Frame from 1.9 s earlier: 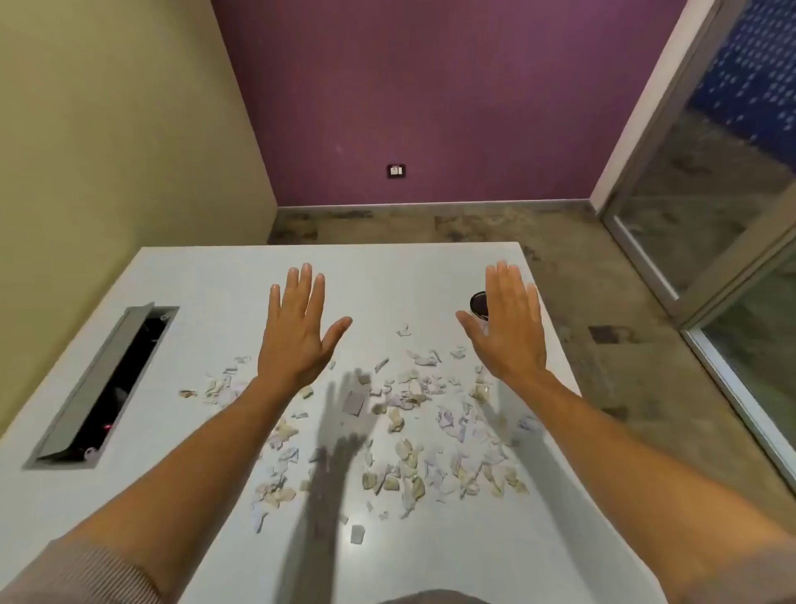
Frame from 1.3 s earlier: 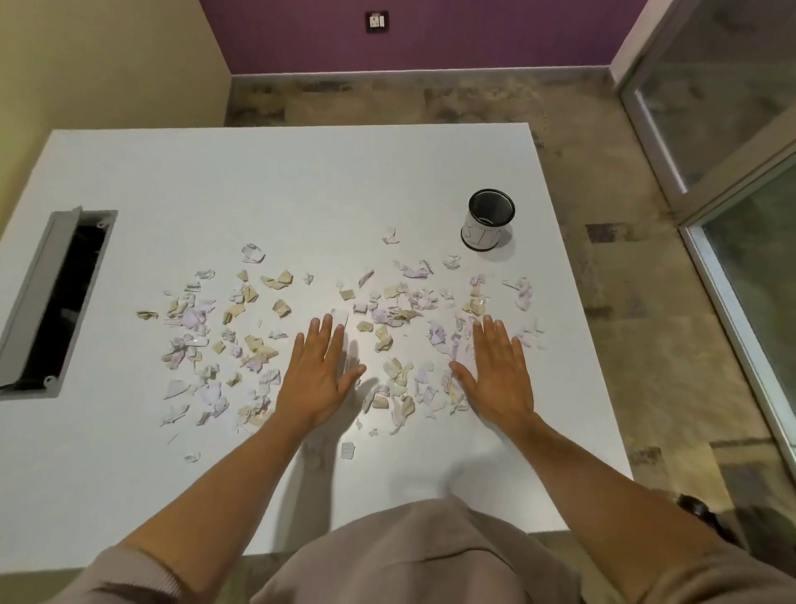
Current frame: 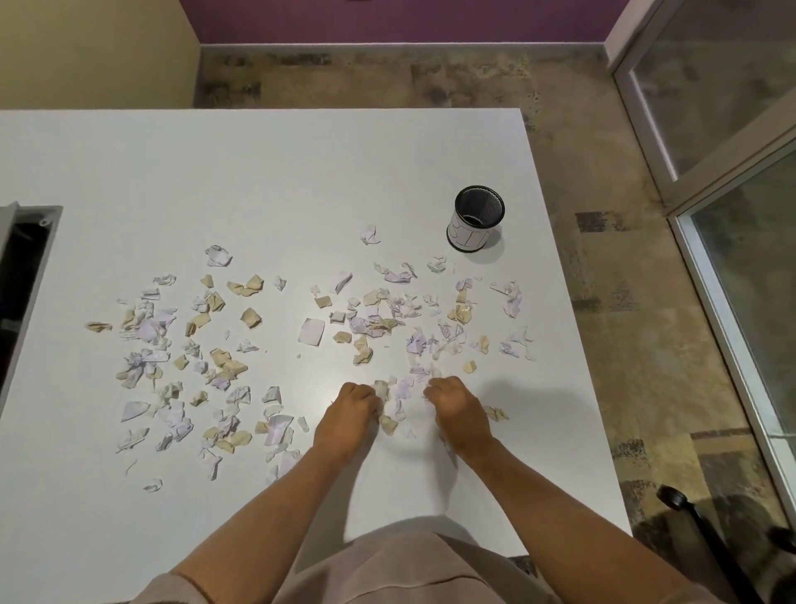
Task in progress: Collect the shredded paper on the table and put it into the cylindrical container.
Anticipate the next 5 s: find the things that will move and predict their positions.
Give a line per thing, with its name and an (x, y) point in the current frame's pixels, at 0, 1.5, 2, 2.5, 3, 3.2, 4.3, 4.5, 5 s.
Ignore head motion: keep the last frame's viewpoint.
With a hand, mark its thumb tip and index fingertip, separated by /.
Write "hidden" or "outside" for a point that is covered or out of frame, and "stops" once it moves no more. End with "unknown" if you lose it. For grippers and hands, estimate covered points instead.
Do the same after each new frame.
bunch of shredded paper: (404, 396) (497, 203) (479, 203) (476, 215) stops
bunch of shredded paper: (400, 314) (400, 314) (400, 314) (400, 314) (400, 314) (437, 301) (436, 334) (442, 328) (475, 261)
left hand: (370, 409)/(378, 409) (482, 201)/(476, 195) (461, 192)/(473, 191) (449, 185)/(458, 184) (402, 250)/(379, 238) (417, 276)/(401, 256) (412, 342)/(423, 334) (410, 334)/(424, 333) (467, 270)/(464, 262)
right hand: (445, 411)/(433, 402) (511, 190)/(515, 182) (484, 192)/(482, 184) (521, 195)/(506, 183) (492, 275)/(505, 259) (469, 297)/(481, 275) (457, 342)/(451, 344) (459, 332)/(458, 331) (485, 270)/(483, 267)

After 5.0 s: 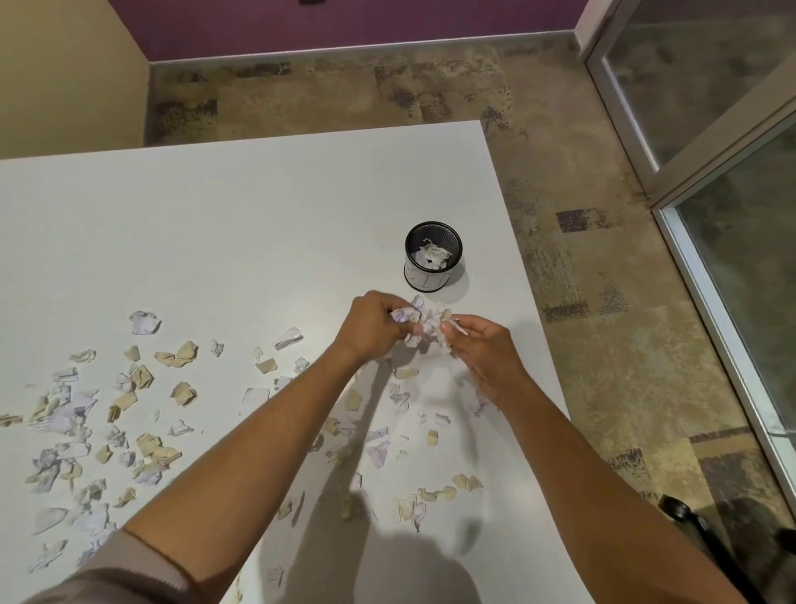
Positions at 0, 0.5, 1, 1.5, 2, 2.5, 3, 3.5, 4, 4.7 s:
bunch of shredded paper: (427, 321) (456, 276) (465, 270) (430, 249) stops
bunch of shredded paper: hidden hidden hidden (408, 373) (408, 373) (412, 362) (401, 408) (391, 405) (388, 411) (390, 422)
left hand: (420, 330)/(417, 319) (437, 251)/(441, 245) (446, 243)/(445, 224) (410, 250)/(413, 247) (386, 249)/(391, 251) (403, 335)/(407, 312) (391, 395)/(402, 369) (387, 425)/(356, 378) (380, 430)/(388, 382) (362, 421)/(376, 417)
right hand: (441, 327)/(440, 322) (462, 285)/(461, 277) (467, 267)/(468, 260) (435, 242)/(435, 237) (494, 247)/(476, 236) (435, 330)/(434, 305) (419, 402)/(412, 371) (425, 419)/(449, 378) (393, 435)/(397, 388) (416, 417)/(410, 424)

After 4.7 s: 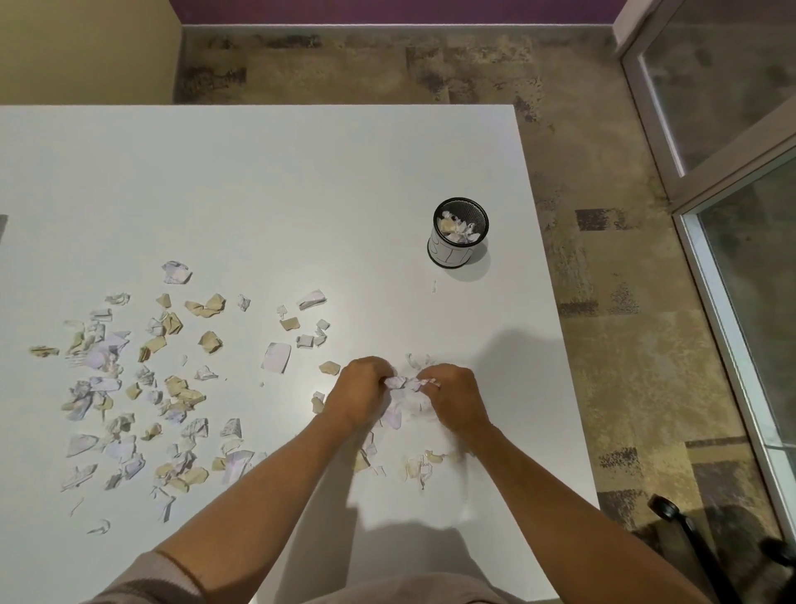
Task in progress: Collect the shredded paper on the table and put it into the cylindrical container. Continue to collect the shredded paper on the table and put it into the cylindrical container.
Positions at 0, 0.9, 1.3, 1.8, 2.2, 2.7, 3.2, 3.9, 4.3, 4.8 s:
bunch of shredded paper: (405, 385) (475, 225) (479, 222) (450, 222) hidden hidden hidden (461, 228) stops
bunch of shredded paper: hidden (407, 420) (407, 420) (407, 420) (407, 420) (407, 420) (407, 420) (407, 420) (400, 430) (386, 432)
left hand: (378, 383)/(391, 381) (464, 225)/(462, 217) (461, 222)/(468, 201) (430, 226)/(439, 216) (431, 225)/(441, 214) (437, 231)/(441, 216) (422, 234)/(424, 234) (426, 337)/(433, 312) (396, 412)/(404, 383) (367, 469)/(319, 411)
right hand: (429, 384)/(423, 390) (476, 252)/(479, 240) (483, 240)/(485, 232) (468, 225)/(461, 225) (456, 229)/(447, 229) (443, 238)/(447, 244) (456, 228)/(458, 241) (451, 337)/(450, 314) (419, 424)/(416, 396) (441, 467)/(473, 419)

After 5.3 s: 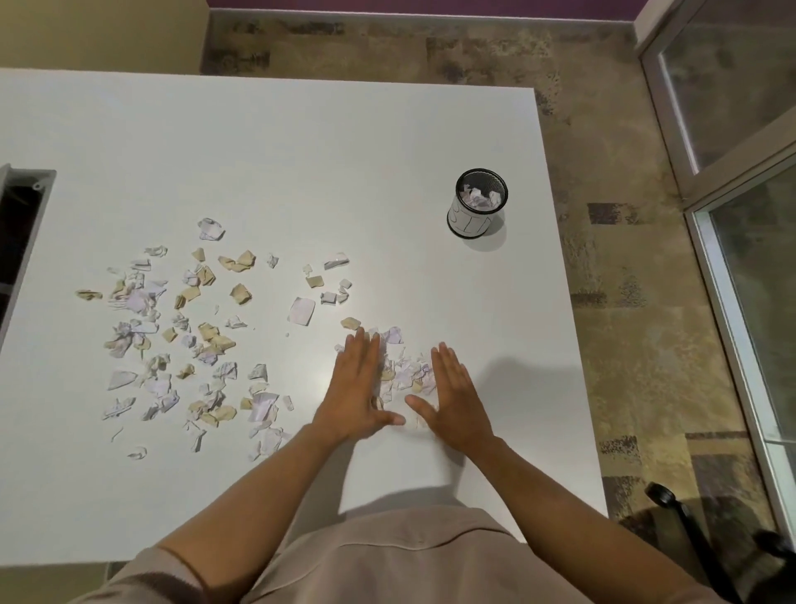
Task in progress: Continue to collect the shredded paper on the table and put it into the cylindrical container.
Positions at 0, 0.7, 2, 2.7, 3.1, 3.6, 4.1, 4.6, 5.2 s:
bunch of shredded paper: (400, 371) (408, 405) (423, 366) (496, 219) (513, 196) (513, 177) (467, 195) (478, 197) (478, 197)
left hand: (409, 419)/(373, 336) (382, 438)/(394, 386) (417, 378)/(414, 371) (484, 225)/(477, 220) (479, 193)/(481, 190) (465, 181)/(472, 173) (454, 192)/(457, 183) stops
right hand: (408, 396)/(434, 350) (417, 431)/(428, 375) (430, 369)/(430, 363) (501, 221)/(502, 215) (518, 188)/(522, 179) (511, 163)/(518, 156) (473, 196)/(472, 195) (497, 178)/(481, 179) (464, 205)/(470, 210)

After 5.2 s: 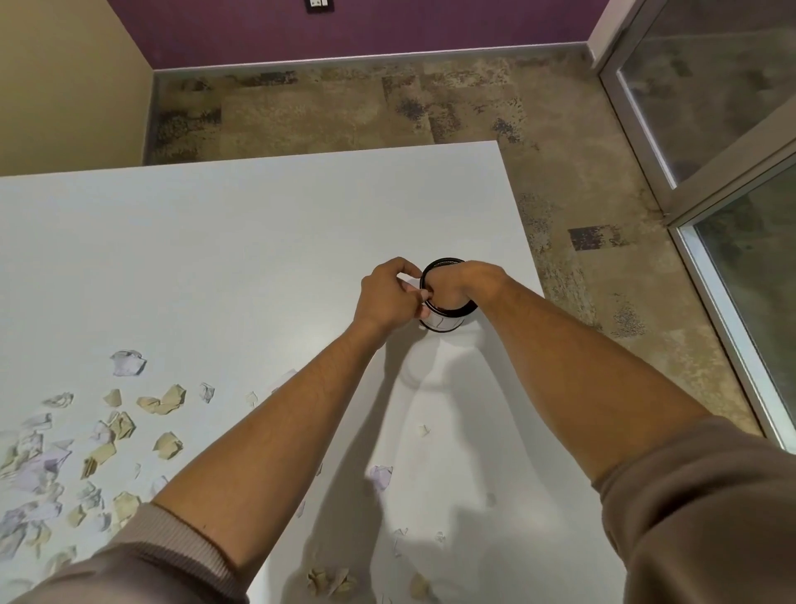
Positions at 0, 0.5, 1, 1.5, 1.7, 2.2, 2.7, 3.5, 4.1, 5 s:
bunch of shredded paper: hidden hidden (366, 571) (358, 569) (360, 589) (342, 581) (326, 584) (332, 581) (333, 586) (330, 575)
left hand: (418, 298)/(420, 281) (398, 302)/(397, 293) (346, 417)/(345, 401) (350, 565)/(355, 510) (340, 602)/(344, 541) outside/(225, 603) outside/(281, 576) outside/(276, 582) outside/(290, 586) (316, 602)/(330, 578)
right hand: (431, 302)/(439, 310) (456, 284)/(439, 294) (423, 379)/(414, 359) (387, 550)/(382, 502) (397, 571)/(393, 518) (439, 600)/(471, 524) (381, 600)/(410, 527) (464, 549)/(501, 499) outside/(374, 570) (342, 600)/(338, 570)

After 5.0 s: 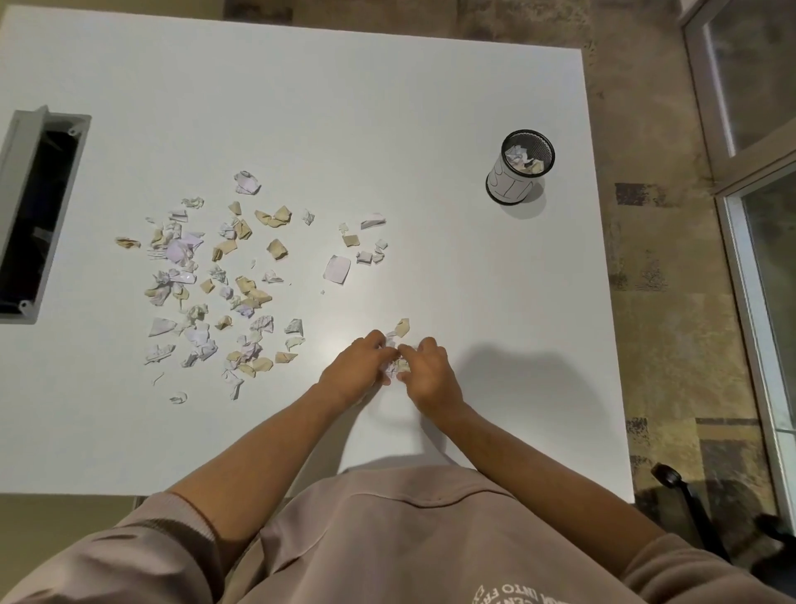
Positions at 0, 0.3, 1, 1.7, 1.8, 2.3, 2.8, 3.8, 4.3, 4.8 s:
bunch of shredded paper: (396, 357) (397, 354) (439, 309) (533, 156) (537, 153) (537, 151) (522, 152) (530, 153) stops
left hand: (384, 371)/(394, 361) (381, 356)/(391, 352) (430, 309)/(430, 304) (525, 164)/(520, 159) (530, 159)/(523, 155) (522, 147)/(529, 133) (489, 142)/(497, 135) (462, 184)/(467, 181) (449, 187)/(454, 183) (520, 124)/(518, 115)
right hand: (406, 369)/(403, 354) (417, 371)/(419, 376) (453, 315)/(452, 312) (543, 167)/(546, 163) (546, 155)/(549, 150) (561, 146)/(540, 139) (546, 141)/(533, 148) (558, 152)/(562, 151) (550, 157)/(547, 159) (548, 155)/(550, 155)

